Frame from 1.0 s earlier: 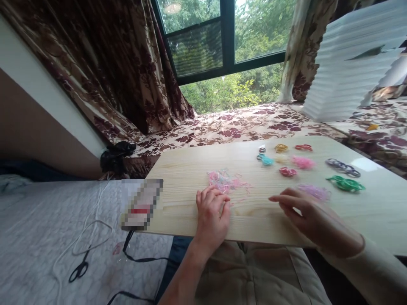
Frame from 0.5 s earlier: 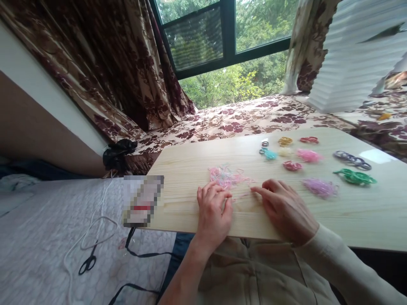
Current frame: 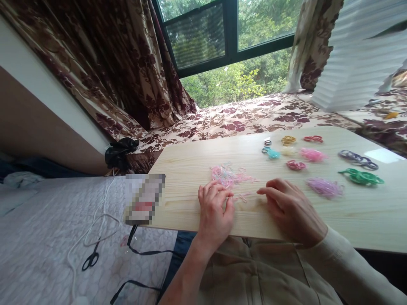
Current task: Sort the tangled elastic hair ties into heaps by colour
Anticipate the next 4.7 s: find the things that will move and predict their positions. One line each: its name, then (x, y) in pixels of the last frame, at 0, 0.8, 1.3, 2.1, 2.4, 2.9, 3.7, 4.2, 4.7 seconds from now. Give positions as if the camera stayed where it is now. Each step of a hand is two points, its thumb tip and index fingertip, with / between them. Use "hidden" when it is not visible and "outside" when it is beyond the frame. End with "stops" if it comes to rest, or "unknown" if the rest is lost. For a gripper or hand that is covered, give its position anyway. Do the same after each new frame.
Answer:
thin pink hair tie: (259, 197) (256, 199) (257, 200) (256, 199) (257, 198) (257, 196) (258, 197) (351, 154) (323, 149)
left hand: (228, 197)/(235, 196) (225, 197)/(233, 195) (225, 197)/(233, 195) (241, 201)/(245, 198) (251, 201)/(255, 198) (246, 197)/(250, 201) (245, 194)/(250, 198) (223, 194)/(227, 192) (223, 194)/(226, 192)
right hand: (269, 195)/(257, 193) (260, 195)/(254, 192) (259, 196)/(258, 200) (260, 193)/(259, 199) (262, 192)/(261, 200) (263, 190)/(261, 199) (263, 196)/(260, 200) (354, 154)/(352, 157) (322, 141)/(324, 142)

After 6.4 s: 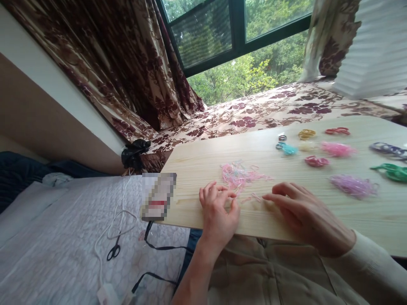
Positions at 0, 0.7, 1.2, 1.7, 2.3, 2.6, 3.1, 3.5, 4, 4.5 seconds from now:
thin purple hair tie: (257, 198) (258, 198) (257, 198) (260, 198) (263, 200) (264, 202) (270, 203) (272, 198) (276, 192) (308, 201)
left hand: (230, 199)/(236, 197) (230, 201)/(238, 196) (230, 200)/(236, 191) (233, 201)/(241, 196) (233, 202)/(241, 195) (241, 202)/(248, 197) (259, 206)/(261, 205) (264, 198)/(267, 197) (269, 187)/(276, 190) (292, 189)/(301, 193)
right hand: (280, 201)/(261, 199) (279, 201)/(263, 200) (280, 201)/(263, 201) (275, 198)/(267, 197) (268, 196)/(268, 202) (271, 197)/(267, 198) (272, 196)/(272, 202) (276, 192)/(274, 201) (283, 191)/(276, 184) (319, 193)/(312, 193)

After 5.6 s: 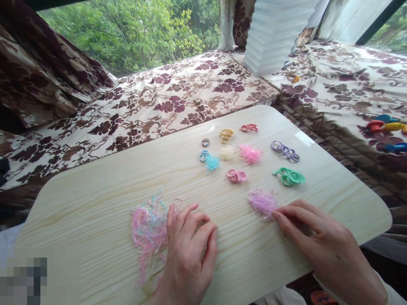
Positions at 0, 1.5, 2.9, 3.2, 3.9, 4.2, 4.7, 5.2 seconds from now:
thin pink hair tie: hidden (279, 215) (263, 149) hidden hidden hidden hidden hidden
right hand: (276, 214)/(274, 217) (282, 214)/(282, 217) (264, 144)/(265, 154) (282, 157)/(272, 161) (243, 254)/(231, 253) (202, 231)/(196, 231) (197, 231)/(181, 224) (195, 250)/(180, 254)

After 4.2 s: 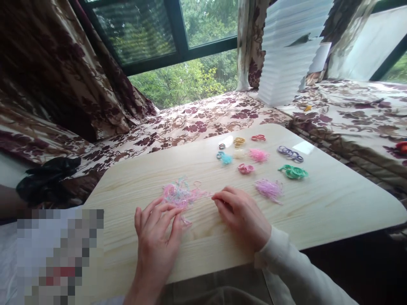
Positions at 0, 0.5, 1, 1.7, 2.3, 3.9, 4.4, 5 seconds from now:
thin pink hair tie: hidden hidden (184, 224) (184, 227) (190, 225) (243, 188) (266, 152) hidden
left hand: (177, 215)/(181, 212) (168, 223)/(174, 220) (167, 225)/(174, 223) (167, 230)/(174, 229) (176, 236)/(186, 230) (174, 232)/(182, 225) (172, 230)/(178, 224) (171, 236)/(175, 231)
right hand: (216, 199)/(211, 202) (212, 202)/(200, 196) (210, 210)/(198, 215) (202, 223)/(183, 228) (206, 222)/(189, 230) (244, 190)/(246, 190) (266, 149)/(269, 154) (253, 186)/(255, 179)

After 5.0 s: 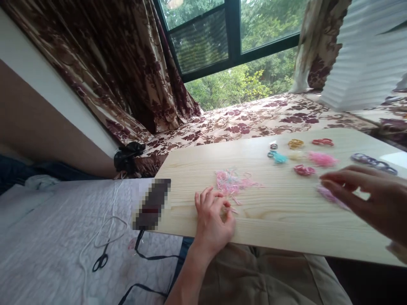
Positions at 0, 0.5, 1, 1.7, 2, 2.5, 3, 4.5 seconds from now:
thin pink hair tie: hidden (229, 208) (229, 208) (229, 208) (229, 208) (229, 208) hidden (252, 206)
left hand: (226, 211)/(230, 208) (223, 207)/(225, 204) (164, 202)/(158, 188) (215, 211)/(220, 215) (224, 211)/(226, 212) (225, 209)/(225, 215) (221, 209)/(224, 214) (226, 200)/(231, 199)
right hand: (325, 182)/(323, 179) (252, 205)/(249, 212) (249, 208)/(248, 211) (251, 207)/(249, 211) (251, 207)/(249, 211) (251, 207)/(249, 211) (252, 207)/(250, 212) (255, 206)/(252, 211)

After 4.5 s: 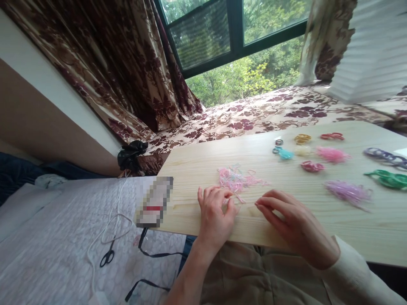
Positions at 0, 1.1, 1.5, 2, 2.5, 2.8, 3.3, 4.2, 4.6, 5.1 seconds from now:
thin pink hair tie: (256, 204) (352, 148) hidden hidden hidden hidden hidden hidden hidden hidden
thin pink hair tie: hidden hidden hidden hidden hidden hidden hidden (262, 208) (272, 203) (367, 152)
left hand: (228, 198)/(234, 196) (227, 200)/(231, 198) (228, 200)/(234, 202) (231, 213)/(232, 215) (229, 210)/(233, 215) (231, 209)/(233, 215) (239, 211)/(244, 217) (241, 205)/(248, 208) (237, 203)/(244, 200) (232, 203)/(237, 196)
right hand: (259, 204)/(256, 209) (350, 146)/(347, 149) (319, 188)/(314, 191) (268, 202)/(262, 205) (267, 203)/(263, 206) (268, 204)/(263, 206) (265, 207)/(259, 207) (266, 207)/(264, 213) (279, 200)/(277, 211) (373, 148)/(368, 156)

